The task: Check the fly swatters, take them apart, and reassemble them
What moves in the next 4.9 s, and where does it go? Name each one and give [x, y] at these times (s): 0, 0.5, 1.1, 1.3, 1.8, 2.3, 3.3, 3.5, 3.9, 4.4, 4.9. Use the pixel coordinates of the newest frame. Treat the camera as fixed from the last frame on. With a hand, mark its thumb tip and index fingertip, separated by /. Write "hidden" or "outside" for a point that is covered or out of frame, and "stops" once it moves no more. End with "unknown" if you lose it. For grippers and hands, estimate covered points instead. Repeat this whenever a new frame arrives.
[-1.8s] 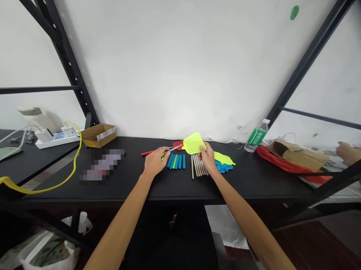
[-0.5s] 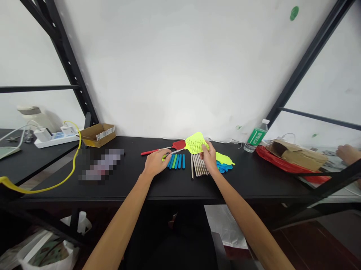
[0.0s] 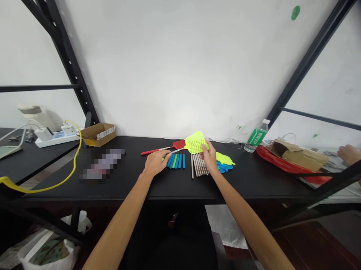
yellow fly swatter: [191, 144] [190, 145] [189, 146] [188, 146] [187, 146] [187, 146] [181, 141] [182, 146] stops
left hand: [170, 154]/[171, 153] [169, 154]/[170, 153] [169, 154]/[169, 152] [169, 153]/[170, 152] [165, 153]/[167, 154] [168, 152]/[169, 152] [158, 153]/[161, 149] [158, 154]/[162, 151] [157, 155]/[161, 154] [164, 156]/[163, 157] [169, 159]/[169, 157]

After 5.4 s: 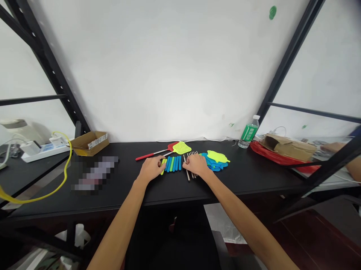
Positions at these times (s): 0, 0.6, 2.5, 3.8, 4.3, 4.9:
metal rod: [186, 167] [187, 162] [187, 152] stops
right hand: [186, 163]/[190, 167] [187, 158]/[190, 164] [191, 150]/[190, 149] [192, 148]/[189, 149] [191, 149]/[188, 150] [189, 149]/[187, 151]

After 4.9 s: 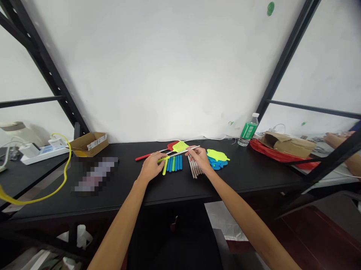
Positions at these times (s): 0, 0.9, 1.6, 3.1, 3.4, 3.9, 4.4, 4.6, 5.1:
metal rod: [184, 151] [181, 152] [180, 152] [179, 154] [178, 155] [177, 155] [177, 157] stops
right hand: [189, 149]/[186, 151] [187, 150]/[186, 147] [188, 149]/[188, 151] [187, 150]/[188, 159] [187, 151]/[185, 156] [184, 154]/[183, 148] [182, 157]/[183, 157] stops

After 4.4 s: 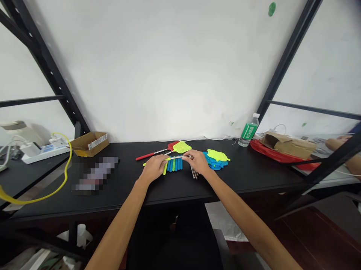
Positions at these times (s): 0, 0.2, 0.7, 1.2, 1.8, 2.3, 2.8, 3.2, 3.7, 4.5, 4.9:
yellow swatter head: [218, 156] [218, 156] [218, 156] [218, 156] [218, 156] [218, 156] [218, 156] [219, 156] [213, 156] [190, 151] [187, 153]
right hand: [182, 157]/[183, 157] [182, 157]/[184, 158] [182, 157]/[182, 157] [181, 158]/[183, 159] [185, 153]/[182, 153] [203, 143]/[192, 143] [194, 145]/[193, 150] [200, 156]/[203, 146] [204, 155]/[197, 149] [195, 146]/[196, 147] [190, 151]/[190, 150]

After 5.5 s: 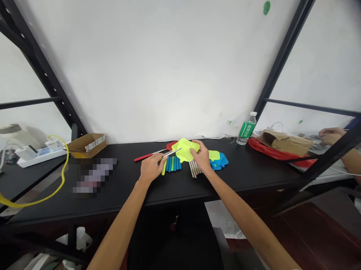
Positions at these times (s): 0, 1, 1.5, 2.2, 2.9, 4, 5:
yellow swatter head: [187, 150] [187, 145] [188, 145] [189, 144] [192, 143] stops
right hand: [191, 149]/[192, 142] [194, 146]/[194, 144] [195, 146]/[195, 144] [196, 145]/[196, 143] [196, 145]/[202, 137] [198, 145]/[200, 141] [197, 146]/[199, 142]

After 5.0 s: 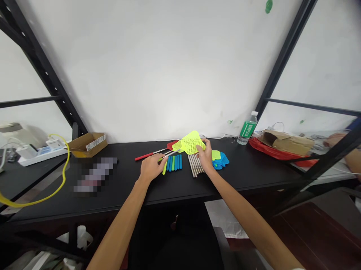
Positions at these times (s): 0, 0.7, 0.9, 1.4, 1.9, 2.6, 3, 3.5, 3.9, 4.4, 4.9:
yellow swatter head: [192, 143] [192, 143] [191, 143] [190, 144] [188, 145] [181, 146] stops
yellow handle grip: [160, 160] [159, 160] [159, 160] [159, 161] [158, 161] [155, 160] [153, 161] [145, 164] stops
yellow handle grip: [165, 168] [165, 168] [165, 168] [165, 168] [165, 168] [165, 168] [165, 168] [167, 167] [167, 162] [165, 159] [165, 159]
metal rod: hidden hidden hidden hidden [193, 169] [193, 169] [193, 169] [190, 165] [189, 165] [192, 153] [192, 149]
left hand: [167, 157]/[166, 157] [166, 157]/[165, 157] [166, 157]/[165, 157] [166, 157]/[165, 156] [165, 158]/[164, 157] [162, 159]/[164, 156] [164, 161]/[167, 158] [168, 162]/[165, 165] [167, 164]/[165, 166] [166, 159]/[165, 159] [166, 159]/[168, 155]
right hand: [198, 145]/[200, 141] [196, 146]/[199, 141] [196, 147]/[199, 142] [195, 149]/[198, 142] [194, 150]/[196, 142] [189, 153]/[187, 148] [190, 156]/[189, 157] [187, 158]/[191, 161] [188, 157]/[190, 161] [194, 148]/[193, 152] [194, 148]/[193, 149]

